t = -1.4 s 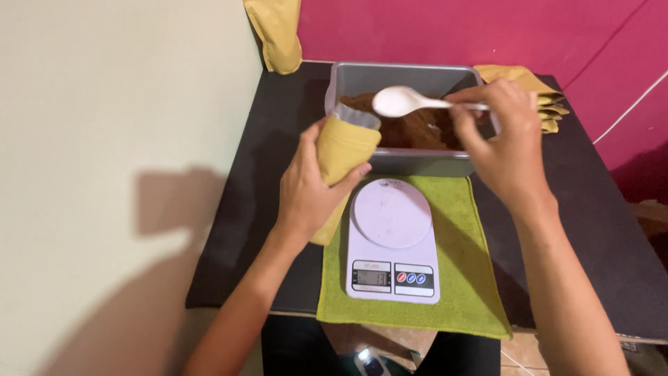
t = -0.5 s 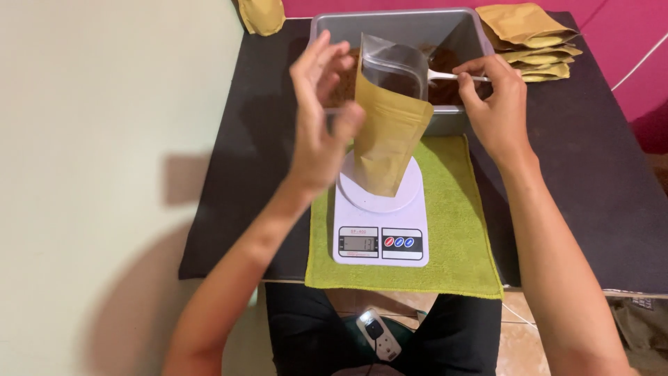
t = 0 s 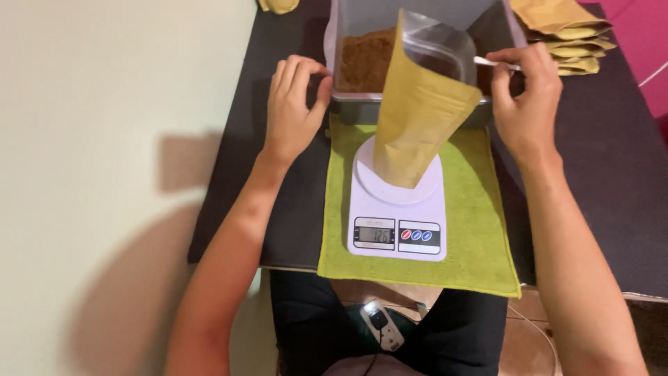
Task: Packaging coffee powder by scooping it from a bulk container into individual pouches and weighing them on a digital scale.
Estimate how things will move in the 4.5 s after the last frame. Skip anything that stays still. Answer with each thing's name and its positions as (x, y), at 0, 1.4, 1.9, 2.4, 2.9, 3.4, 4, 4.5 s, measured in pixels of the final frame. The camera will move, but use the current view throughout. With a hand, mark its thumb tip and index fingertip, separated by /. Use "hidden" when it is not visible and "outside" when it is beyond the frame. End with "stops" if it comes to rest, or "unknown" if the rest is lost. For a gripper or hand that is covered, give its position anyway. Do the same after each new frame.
open yellow kraft pouch: (421, 107) (421, 107) (421, 107) (421, 107) (421, 107) (421, 107) (421, 107) (385, 89)
white plastic spoon: (485, 62) (477, 65) (474, 58) (467, 58) (475, 56) (475, 58) (474, 55) (468, 52)
left hand: (326, 77)/(324, 78) (329, 77)/(327, 79) (326, 75)/(327, 75) (327, 74)/(328, 74) (329, 73)/(329, 74) (329, 74)/(329, 75) (408, 123)/(356, 42) (413, 133)/(348, 44)
right hand: (504, 63)/(491, 59) (497, 69)/(485, 64) (502, 45)/(502, 56) (489, 56)/(486, 42) (500, 57)/(489, 42) (497, 55)/(493, 35) stops

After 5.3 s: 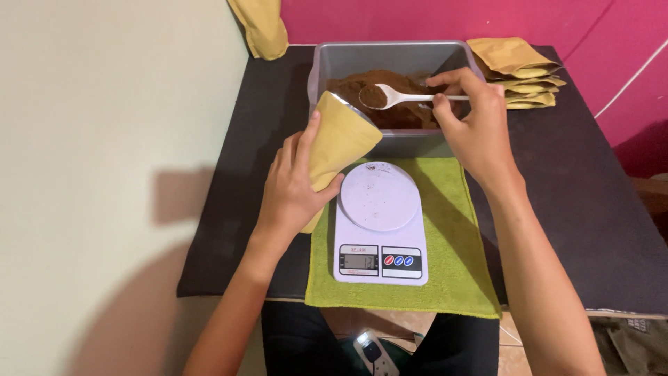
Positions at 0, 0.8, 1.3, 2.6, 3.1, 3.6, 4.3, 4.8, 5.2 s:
open yellow kraft pouch: (334, 151) (325, 149) (362, 129) (380, 138) stops
white plastic spoon: (407, 97) (414, 88) (426, 100) (436, 100) (438, 103) (433, 105) (435, 98) (437, 92) (438, 92)
left hand: (341, 178)/(313, 112) (332, 174)/(299, 110) (395, 149)/(337, 88) (314, 122)/(312, 112) stops
right hand: (438, 101)/(427, 85) (451, 88)/(435, 89) (455, 105)/(443, 96) (455, 104)/(443, 95) (465, 99)/(459, 105) (454, 107)/(449, 106) (464, 98)/(459, 81) (471, 94)/(458, 85) (468, 92)/(455, 87)

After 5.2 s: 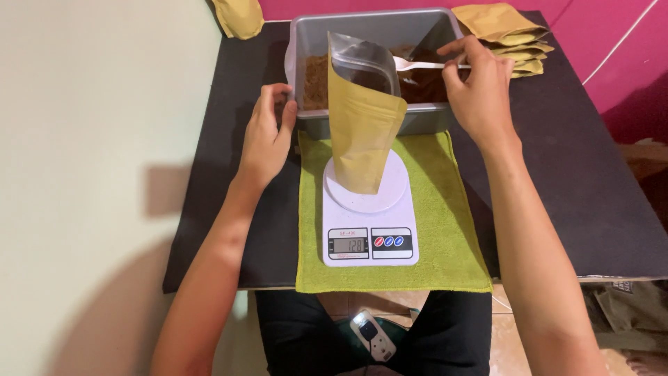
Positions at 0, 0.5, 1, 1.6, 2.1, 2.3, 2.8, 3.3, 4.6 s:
open yellow kraft pouch: (362, 116) (362, 116) (362, 116) (362, 116) (362, 116) (362, 116) (362, 116) (361, 111) (328, 127)
white plastic spoon: (422, 65) (421, 66) (419, 67) (412, 79) (421, 66) (419, 68) (419, 70) (418, 69) (373, 83)
left hand: (293, 102)/(289, 93) (292, 103)/(289, 92) (293, 107)/(278, 89) (320, 117)/(307, 101) (337, 147)/(321, 102) (332, 143)/(318, 99) (347, 158)/(320, 94) (396, 175)/(295, 91) (339, 145)/(303, 78)
right hand: (453, 63)/(440, 57) (451, 64)/(437, 60) (448, 65)/(436, 60) (435, 74)/(417, 79) (449, 67)/(438, 48) (446, 68)/(430, 66) (447, 68)/(428, 71) (447, 73)/(449, 27) (404, 78)/(386, 77)

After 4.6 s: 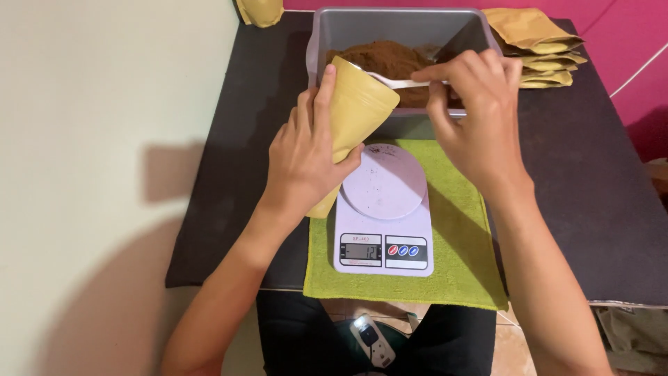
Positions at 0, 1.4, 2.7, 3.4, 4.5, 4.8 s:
open yellow kraft pouch: (349, 125) (397, 124) (397, 124) (397, 124) (345, 92) (332, 121)
white plastic spoon: (403, 82) (451, 74) (449, 70) (450, 67) (445, 65) (436, 64)
left hand: (357, 145)/(329, 72) (353, 82)/(344, 31) (309, 88)/(310, 87) (309, 87)/(310, 88) (360, 127)/(322, 30) (345, 150)/(330, 55)
right hand: (437, 80)/(417, 77) (473, 75)/(455, 75) (467, 67)/(461, 69) (476, 69)/(473, 49) (476, 68)/(465, 68) (470, 66)/(456, 66)

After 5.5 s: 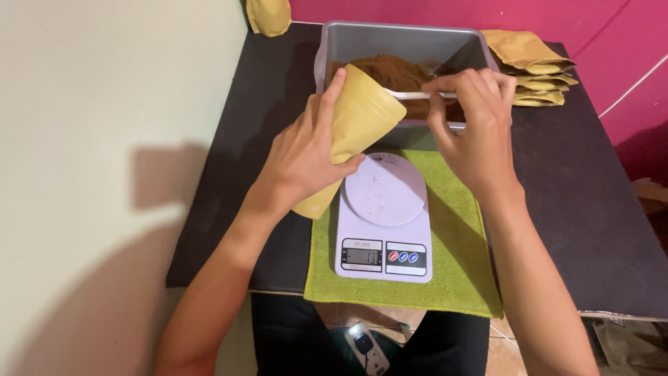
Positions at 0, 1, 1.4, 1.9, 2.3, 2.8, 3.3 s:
open yellow kraft pouch: (353, 131) (390, 125) (411, 139) stops
white plastic spoon: (411, 95) (444, 89) (454, 91) (461, 92) (462, 87) (380, 92) (344, 80)
left hand: (362, 159)/(342, 71) (422, 160)/(365, 75) (404, 168)/(360, 67) (325, 103)/(330, 103) (323, 105)/(331, 104) (319, 105)/(314, 91) (317, 105)/(317, 93)
right hand: (437, 94)/(429, 93) (469, 90)/(457, 90) (469, 91)/(456, 91) (469, 92)/(457, 94) (470, 89)/(460, 89) (417, 99)/(414, 83) (343, 72)/(345, 71)

